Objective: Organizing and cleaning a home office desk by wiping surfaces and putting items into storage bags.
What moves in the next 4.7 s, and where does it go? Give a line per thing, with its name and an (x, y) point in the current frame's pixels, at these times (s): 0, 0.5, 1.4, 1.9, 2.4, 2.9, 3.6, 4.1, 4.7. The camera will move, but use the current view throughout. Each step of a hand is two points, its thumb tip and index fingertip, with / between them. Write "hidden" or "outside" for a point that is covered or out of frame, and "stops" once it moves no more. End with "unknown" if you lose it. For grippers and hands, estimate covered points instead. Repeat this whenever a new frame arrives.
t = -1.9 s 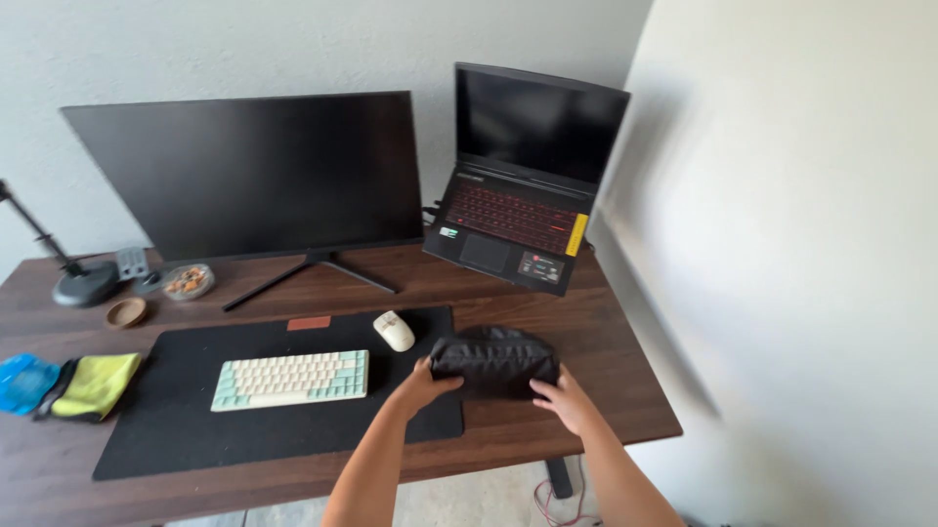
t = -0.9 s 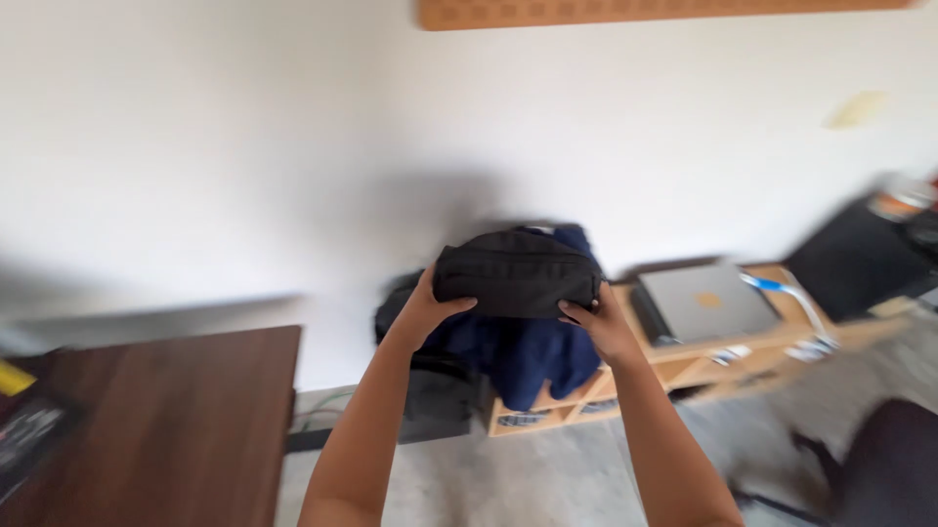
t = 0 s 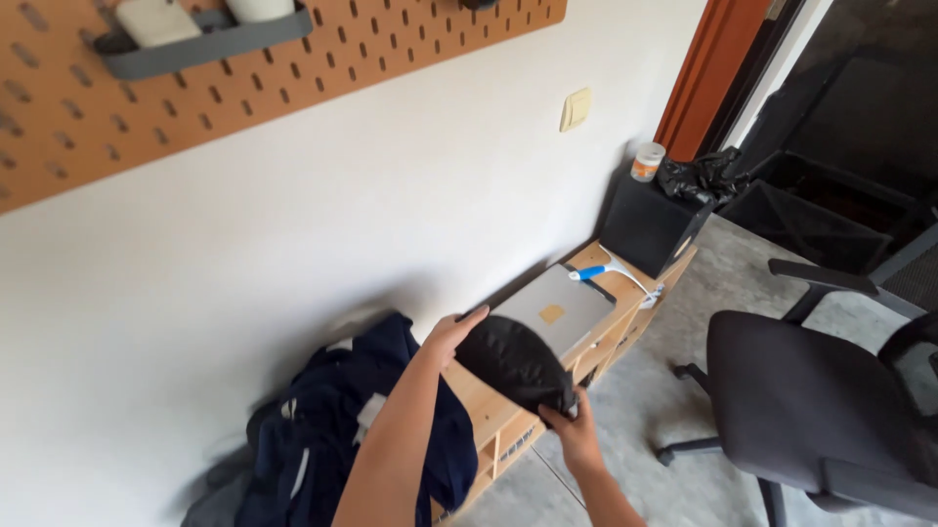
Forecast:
black zippered pouch: (514, 365) (470, 369) (463, 408) stops
left hand: (486, 307)/(468, 321) (446, 317)/(441, 319) (481, 312)/(471, 283) (276, 425)/(206, 407) outside unknown
right hand: (543, 408)/(558, 385) (474, 407)/(499, 384) (480, 349)/(502, 322) (313, 400)/(318, 347) outside unknown

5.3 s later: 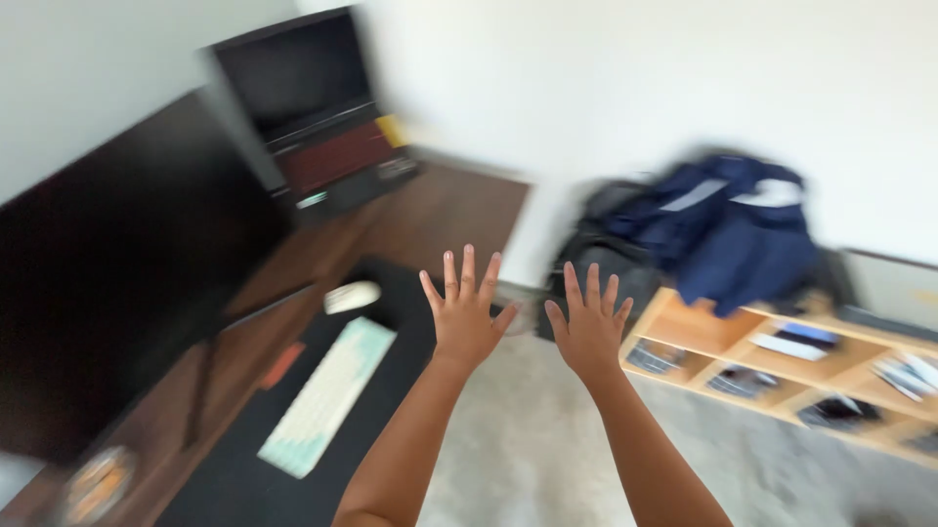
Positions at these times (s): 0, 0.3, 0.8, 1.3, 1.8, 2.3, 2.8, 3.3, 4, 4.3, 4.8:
black plastic bag: outside outside outside outside outside outside outside outside (659, 274) (554, 318) (459, 397)
left hand: (518, 305)/(496, 254) (779, 320)/(772, 265) outside outside outside outside outside outside (686, 282)/(622, 304) (526, 363)/(518, 363) (396, 461)/(404, 443)
right hand: (546, 305)/(569, 265) (804, 336)/(852, 302) outside outside outside outside outside outside (715, 262)/(708, 253) (606, 277)/(585, 278) (470, 354)/(456, 353)

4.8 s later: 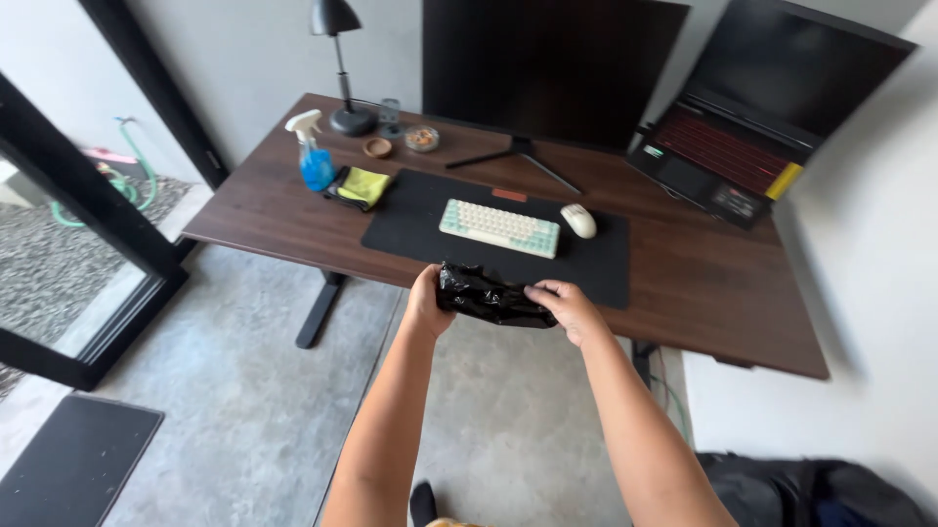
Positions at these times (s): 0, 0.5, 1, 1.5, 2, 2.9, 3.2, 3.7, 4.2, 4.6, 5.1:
black plastic bag: (492, 297) (421, 204) (407, 157) (411, 169) (409, 155) (401, 155) (403, 158) (397, 168) (390, 169) (402, 168) (397, 180)
round glass ashtray: (422, 139) (422, 139) (422, 139) (422, 139) (422, 139) (426, 149) (448, 158) (417, 127) (405, 159) (404, 173) (405, 181)
left hand: (440, 266)/(452, 267) (384, 189)/(389, 199) (384, 154)/(376, 162) (385, 184)/(401, 164) (379, 174)/(388, 147) (371, 174)/(382, 146) (373, 176)/(385, 148) (377, 188)/(382, 161) (385, 186)/(378, 156) (397, 191)/(385, 157) (394, 198)/(382, 168)
right hand: (525, 292)/(525, 287) (448, 186)/(455, 178) (429, 165)/(428, 124) (431, 177)/(423, 150) (425, 149)/(448, 129) (415, 153)/(433, 122) (435, 163)/(452, 128) (410, 136)/(416, 90) (408, 167)/(396, 125) (409, 178)/(393, 142) (416, 192)/(402, 175)

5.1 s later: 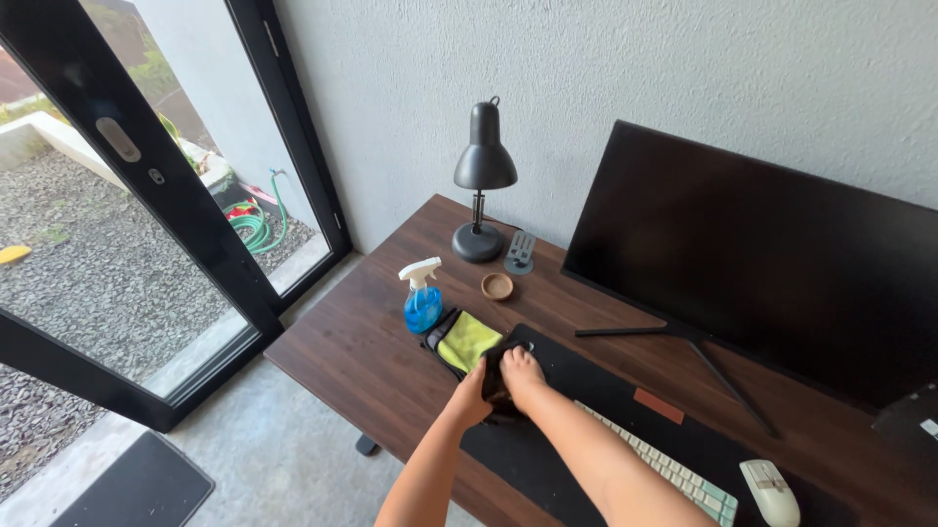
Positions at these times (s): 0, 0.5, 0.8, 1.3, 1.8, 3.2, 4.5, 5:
black plastic bag: (498, 384) (495, 387) (498, 393) (489, 401) (484, 398) (497, 389) (489, 401) (487, 403)
round glass ashtray: (510, 383) (509, 389) (508, 392) (502, 402) (496, 387) (528, 358) (505, 360) (506, 366)
left hand: (489, 402)/(484, 353) (475, 407)/(470, 354) (471, 403)/(461, 353) (465, 401)/(465, 366) (470, 383)/(464, 360) (467, 377)/(456, 354) stops
right hand: (520, 390)/(508, 360) (520, 407)/(490, 376) (515, 419)/(505, 363) (506, 433)/(494, 373) (502, 419)/(485, 361) (542, 347)/(534, 319) (482, 386)/(500, 340) (489, 386)/(502, 341)

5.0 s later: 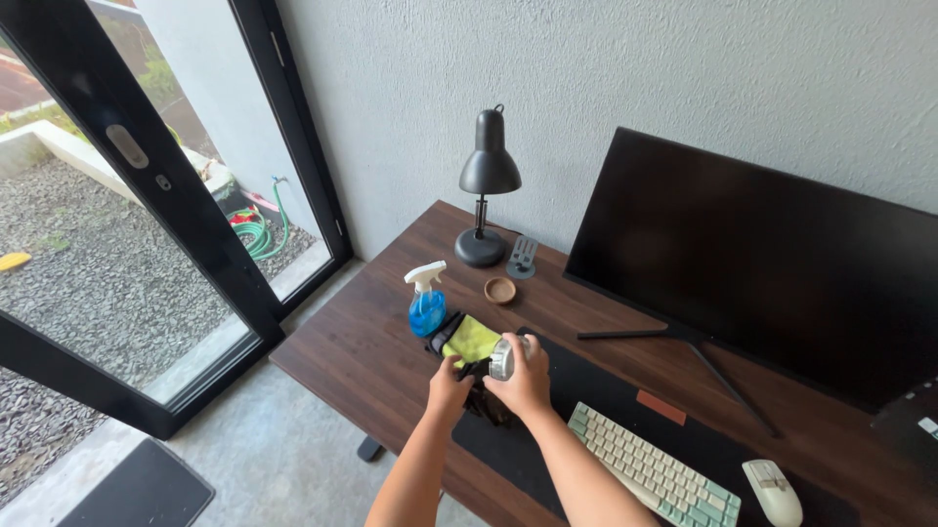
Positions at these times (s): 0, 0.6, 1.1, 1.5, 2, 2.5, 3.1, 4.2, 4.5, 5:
black plastic bag: (485, 398) (497, 393) (507, 392) (684, 425) outside outside outside outside outside hidden
round glass ashtray: (504, 359) (556, 359) (841, 515) outside outside outside outside outside outside outside
left hand: (472, 374)/(457, 351) (466, 378)/(461, 358) (486, 376)/(482, 352) (677, 400)/(674, 370) (868, 484)/(868, 455) (894, 506)/(886, 475) (914, 514)/(908, 481) outside outside unknown
right hand: (487, 379)/(500, 334) (595, 358)/(563, 350) outside/(867, 526) outside outside outside outside outside outside unknown

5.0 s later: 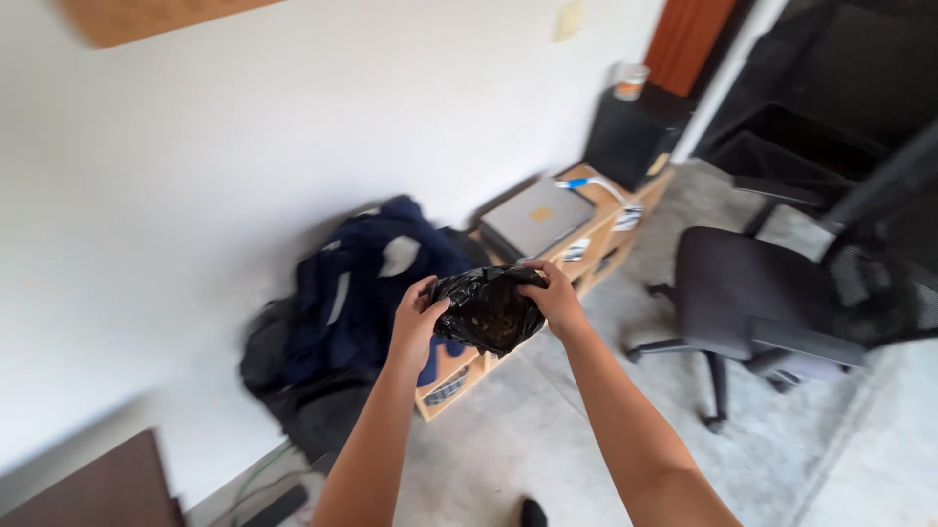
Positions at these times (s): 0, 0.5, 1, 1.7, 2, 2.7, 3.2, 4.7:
black plastic bag: (488, 307) (642, 239) (671, 115) (706, 67) (732, 37) (732, 37) hidden hidden
left hand: (447, 302)/(438, 278) (592, 236)/(583, 216) (630, 133)/(625, 120) (665, 97)/(646, 87) (694, 73)/(674, 45) (606, 84)/(580, 58) (474, 204)/(434, 186) unknown
right hand: (518, 291)/(521, 267) (668, 241)/(676, 221) (699, 133)/(711, 116) (701, 83)/(716, 64) (720, 44)/(736, 30) (615, 68)/(614, 39) (480, 182)/(454, 151) unknown

